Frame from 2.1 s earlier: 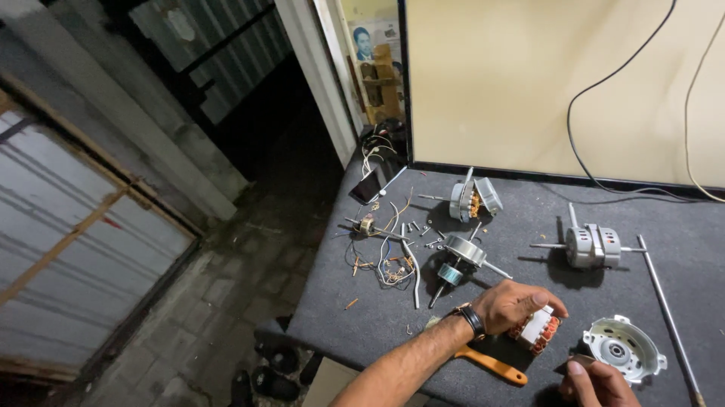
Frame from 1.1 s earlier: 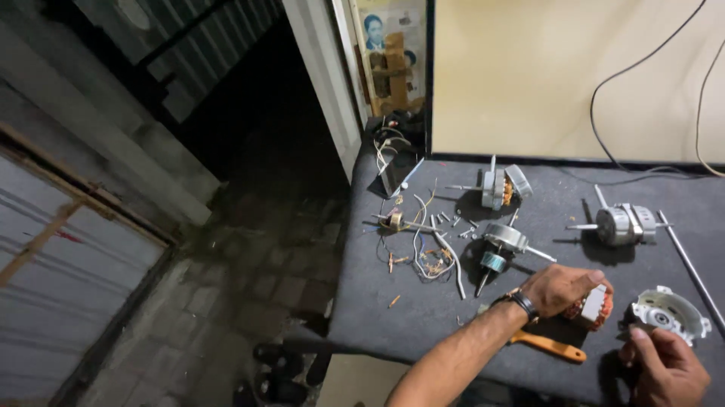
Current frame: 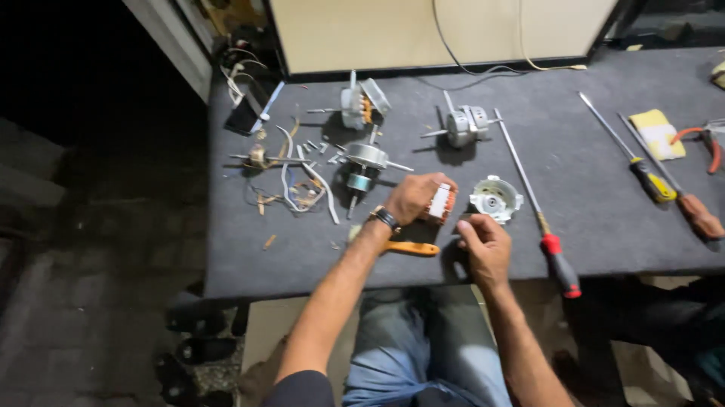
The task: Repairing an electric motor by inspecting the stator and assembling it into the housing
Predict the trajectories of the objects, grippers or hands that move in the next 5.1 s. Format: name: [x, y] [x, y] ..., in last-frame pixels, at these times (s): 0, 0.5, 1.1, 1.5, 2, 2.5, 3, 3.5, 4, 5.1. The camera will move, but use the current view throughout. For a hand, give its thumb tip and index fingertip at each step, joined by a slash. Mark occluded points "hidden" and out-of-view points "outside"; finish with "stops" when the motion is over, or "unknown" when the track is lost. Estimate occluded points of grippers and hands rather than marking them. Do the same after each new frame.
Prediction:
small thin metal blade: [462, 222] [455, 225] [460, 223] [466, 219] [477, 213] [452, 189] [450, 188] [448, 191] [443, 191] [491, 232]
left hand: [447, 181]/[456, 191] [441, 167]/[460, 183] [441, 168]/[458, 178] [439, 188]/[443, 177] [454, 233]/[444, 182] [455, 234]/[444, 183] [454, 235]/[444, 183] [452, 233]/[444, 184] [450, 234]/[442, 184] [448, 223]/[435, 177]
right hand: [462, 223]/[464, 223] [456, 225]/[456, 227] [464, 222]/[464, 226] [467, 220]/[468, 217] [484, 212]/[484, 210] [453, 186]/[456, 189] [451, 184]/[454, 190] [446, 187]/[451, 192] [443, 189]/[448, 193] [487, 237]/[488, 241]

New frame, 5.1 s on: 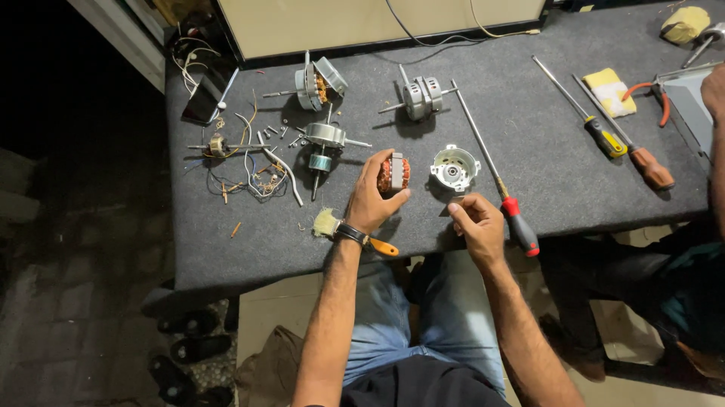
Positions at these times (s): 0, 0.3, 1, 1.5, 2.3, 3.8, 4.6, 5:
copper-wound motor stator: [395, 174] [398, 177] [399, 185] [400, 192] [398, 189] [399, 179] stops
left hand: [409, 194]/[393, 150] [408, 198]/[396, 155] [414, 204]/[400, 163] [407, 197]/[399, 183] [390, 176]/[398, 168] [411, 195]/[394, 158] stops

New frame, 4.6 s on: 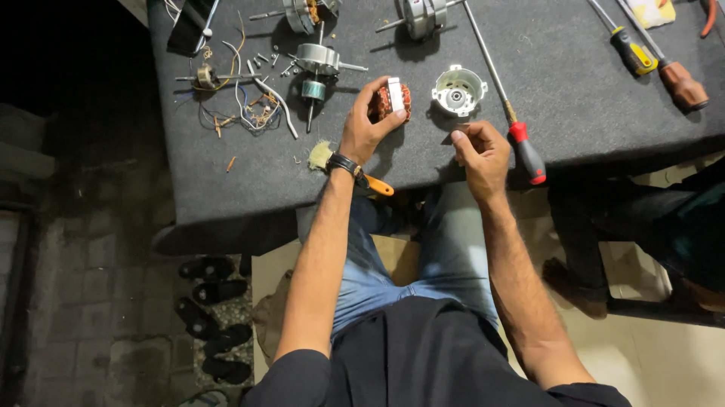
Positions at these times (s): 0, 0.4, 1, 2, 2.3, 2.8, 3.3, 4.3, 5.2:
copper-wound motor stator: [394, 101] [394, 100] [393, 101] [392, 102] [392, 101] [392, 101] [386, 98] [408, 122] [407, 123]
left hand: [404, 113]/[391, 79] [403, 114]/[391, 80] [403, 113]/[389, 80] [402, 113]/[389, 79] [407, 115]/[389, 77] [405, 116]/[388, 78] [396, 113]/[381, 74] [421, 154]/[412, 99] [423, 158]/[416, 100]
right hand: [456, 132]/[458, 137] [455, 133]/[459, 138] [453, 133]/[458, 141] [454, 130]/[461, 140] [455, 128]/[457, 133] [456, 129]/[456, 133] [463, 124]/[461, 131] [468, 127]/[465, 132] [478, 119]/[477, 120]

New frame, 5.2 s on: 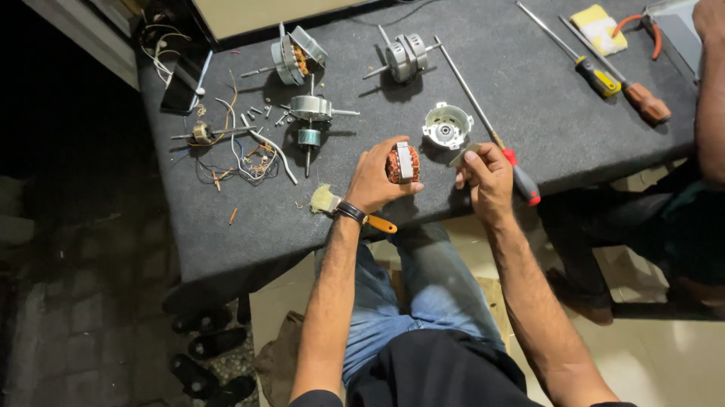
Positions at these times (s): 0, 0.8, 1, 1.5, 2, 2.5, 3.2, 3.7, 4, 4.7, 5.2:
small thin metal blade: [461, 157] [456, 156] [457, 162] [457, 160] [440, 151] [416, 149] [411, 154] [410, 161] [411, 155] stops
right hand: [469, 152]/[468, 153] [458, 155]/[459, 158] [461, 157]/[463, 160] [460, 158]/[462, 161] [441, 152]/[441, 152] [417, 145]/[420, 148] [410, 151]/[419, 153] [410, 161]/[416, 162] [412, 153]/[418, 155] [409, 159]/[415, 161] [407, 152]/[412, 153]

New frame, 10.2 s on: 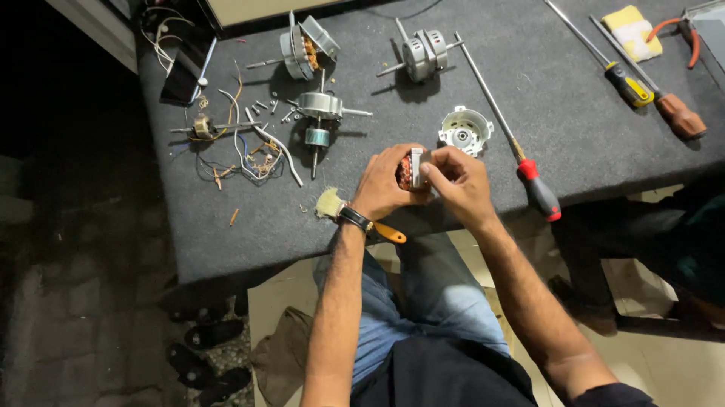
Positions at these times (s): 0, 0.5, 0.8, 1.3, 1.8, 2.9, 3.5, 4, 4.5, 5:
small thin metal blade: [425, 165] [426, 161] [426, 160] [426, 155] [426, 165] [467, 166] [461, 175] stops
left hand: [433, 203]/[424, 148] [435, 202]/[423, 150] [433, 202]/[423, 149] [430, 200]/[423, 148] [432, 202]/[425, 149] [440, 201]/[427, 143] [437, 169]/[430, 141] [423, 149]/[431, 146] [414, 142]/[431, 147] [412, 143]/[428, 146]
right hand: [423, 166]/[427, 167] [426, 160]/[430, 161] [427, 161]/[430, 163] [426, 155]/[429, 156] [429, 165]/[431, 167] [464, 172]/[468, 177] [461, 176]/[464, 183] [460, 177]/[462, 184] [459, 175]/[460, 179] [461, 173]/[463, 176]

